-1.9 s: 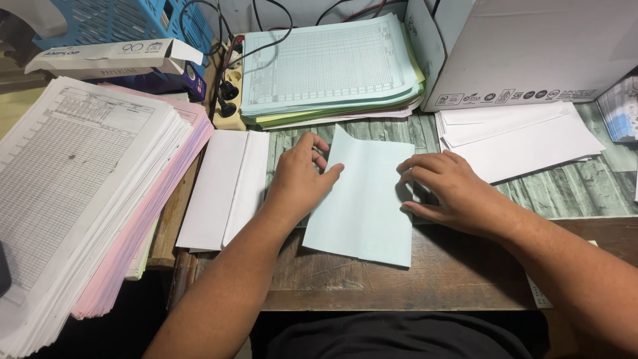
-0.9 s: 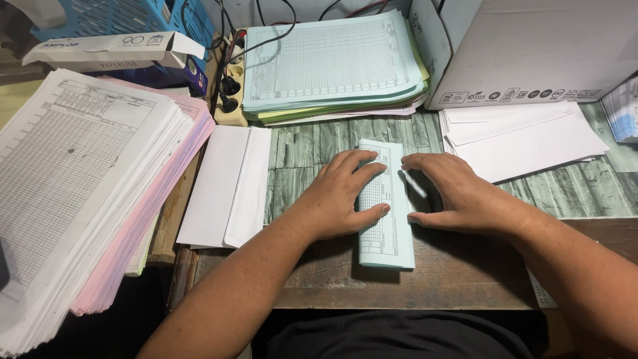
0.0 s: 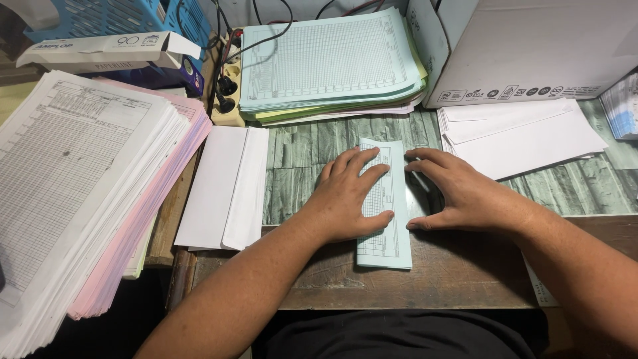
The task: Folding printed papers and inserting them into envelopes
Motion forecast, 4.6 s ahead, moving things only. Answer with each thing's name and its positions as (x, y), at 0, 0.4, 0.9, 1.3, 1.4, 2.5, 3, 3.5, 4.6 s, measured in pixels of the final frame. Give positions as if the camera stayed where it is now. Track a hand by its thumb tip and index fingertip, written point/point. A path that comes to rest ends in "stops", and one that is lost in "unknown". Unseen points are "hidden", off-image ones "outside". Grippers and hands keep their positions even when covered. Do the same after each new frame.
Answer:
left hand: (390, 216)/(386, 169) (389, 218)/(386, 172) (389, 219)/(388, 172) (389, 219)/(388, 173) (390, 220)/(387, 173) (374, 201)/(361, 156) (362, 213)/(359, 177) (357, 253)/(357, 226) (397, 216)/(367, 157)
right hand: (407, 229)/(407, 168) (407, 230)/(407, 168) (407, 230)/(407, 167) (406, 230)/(406, 160) (407, 236)/(403, 159) (394, 232)/(396, 166) stops

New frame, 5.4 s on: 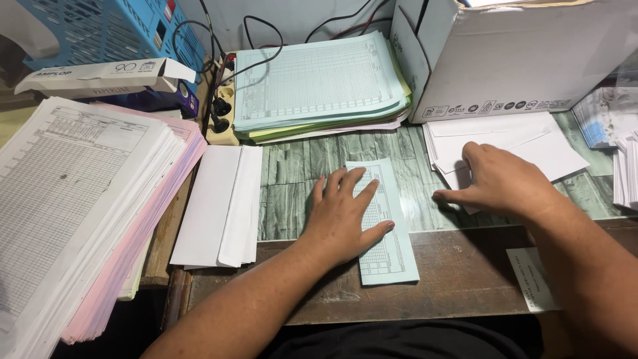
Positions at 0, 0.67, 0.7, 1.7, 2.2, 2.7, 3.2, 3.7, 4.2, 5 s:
light blue printed sheet: (383, 220) (383, 221) (384, 220) (389, 234) (405, 242) stops
white envelope: (520, 168) (520, 165) (520, 165) (486, 193) (372, 205) (363, 200) (353, 205) (355, 205) (357, 206) (347, 190)
left hand: (392, 225)/(376, 181) (396, 236)/(386, 195) (396, 240)/(387, 196) (399, 223)/(392, 198) (359, 183)/(359, 163) (345, 182)/(343, 163) (341, 184)/(336, 156) (342, 186)/(339, 157) (345, 187)/(342, 157) (341, 179)/(331, 147)
right hand: (435, 197)/(469, 175) (450, 175)/(444, 154) (452, 174)/(447, 147) (471, 176)/(449, 163) (398, 160)/(400, 156) (396, 175)/(414, 114) (396, 206)/(370, 201) (390, 211)/(375, 201) (391, 210)/(375, 197) (388, 193)/(378, 181)

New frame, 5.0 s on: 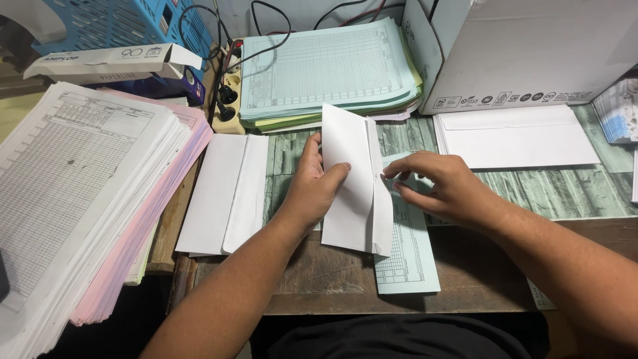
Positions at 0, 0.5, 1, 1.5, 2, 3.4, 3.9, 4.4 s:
light blue printed sheet: (405, 227) (405, 227) (405, 227) (405, 227) (405, 227) (420, 232) (405, 238) (404, 224)
white envelope: (353, 182) (370, 172) (364, 172) (365, 174) (370, 187) (323, 183) (328, 186) (331, 187)
left hand: (347, 171)/(338, 138) (358, 171)/(350, 139) (340, 176)/(343, 139) (380, 189)/(315, 118) (382, 184)/(328, 122) (345, 175)/(295, 107) (348, 176)/(299, 109) (351, 177)/(301, 111)
right hand: (395, 186)/(385, 174) (388, 205)/(398, 139) (401, 187)/(394, 118) (384, 187)/(383, 174) (389, 196)/(384, 172) (420, 224)/(400, 211) (424, 228)/(392, 207) (422, 227)/(402, 200)

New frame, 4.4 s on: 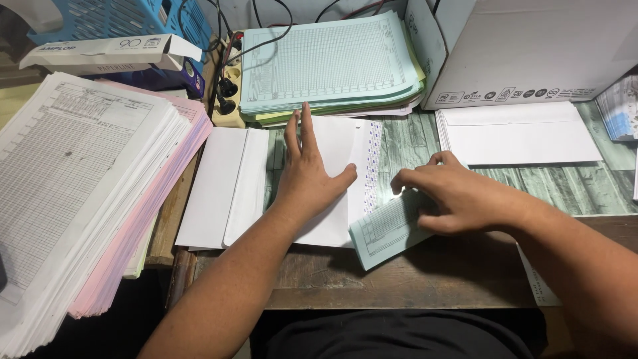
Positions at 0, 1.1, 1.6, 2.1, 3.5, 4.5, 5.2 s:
light blue printed sheet: (409, 218) (401, 172) (399, 179) (399, 182) (396, 189) (399, 183) hidden
white envelope: (333, 182) (339, 179) (338, 178) (339, 180) (340, 183) (369, 185) (368, 189)
left hand: (353, 172)/(304, 104) (359, 170)/(307, 110) (361, 171)/(309, 106) (363, 172)/(308, 106) (364, 185)/(317, 112) (345, 162)/(326, 123) (364, 170)/(343, 122)
right hand: (424, 223)/(404, 196) (400, 163)/(394, 161) (392, 189)/(395, 174) (391, 192)/(395, 174) (395, 183)/(389, 141) (407, 176)/(408, 127) (392, 181)/(390, 162)

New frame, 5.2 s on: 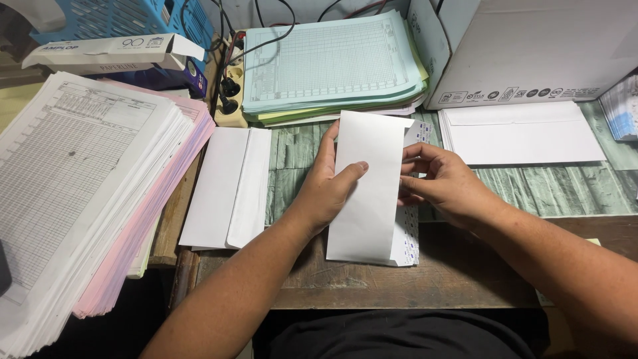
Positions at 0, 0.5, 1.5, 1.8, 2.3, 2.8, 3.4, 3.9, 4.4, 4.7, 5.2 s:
white envelope: (370, 188) (362, 184) (266, 182) (232, 188) (232, 187) (230, 185) (229, 185) (217, 188) stops
light blue printed sheet: (328, 61) (328, 61) (328, 61) (328, 61) (325, 58) (332, 59) (334, 61) (338, 151) (334, 121) (363, 185) (375, 195)
left hand: (366, 169)/(344, 122) (357, 167)/(328, 122) (295, 204)/(261, 119) (270, 206)/(227, 146) (267, 206)/(229, 147) (261, 205)/(227, 151) (273, 187)/(234, 139) (300, 159)/(279, 189) (339, 193)/(353, 167) (385, 245)/(401, 204) (379, 220)/(395, 192)
right hand: (394, 181)/(391, 161) (410, 157)/(418, 127) (402, 196)/(357, 180) (393, 200)/(361, 187) (411, 96)/(386, 87) (411, 92)/(400, 85) (396, 93)/(397, 93) (372, 238)/(362, 230) (431, 192)/(392, 171) (439, 158)/(425, 144) (470, 142)/(465, 96)

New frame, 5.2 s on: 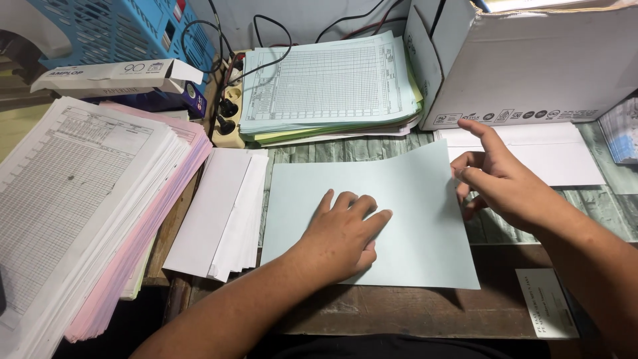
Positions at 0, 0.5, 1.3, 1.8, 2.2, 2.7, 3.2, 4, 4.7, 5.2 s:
light blue printed sheet: (367, 219) (351, 219) (344, 223) (349, 241) (348, 234) stops
left hand: (370, 244)/(387, 216) (370, 247)/(373, 191) (361, 238)/(358, 189) (358, 265)/(356, 199) (370, 261)/(361, 186) (376, 262)/(364, 185) (375, 262)/(364, 185) (375, 262)/(365, 185) (375, 263)/(369, 185) (386, 287)/(373, 190)
right hand: (460, 170)/(456, 122) (428, 204)/(433, 173) (397, 239)/(389, 208) (396, 251)/(383, 211) (394, 256)/(385, 203) stops

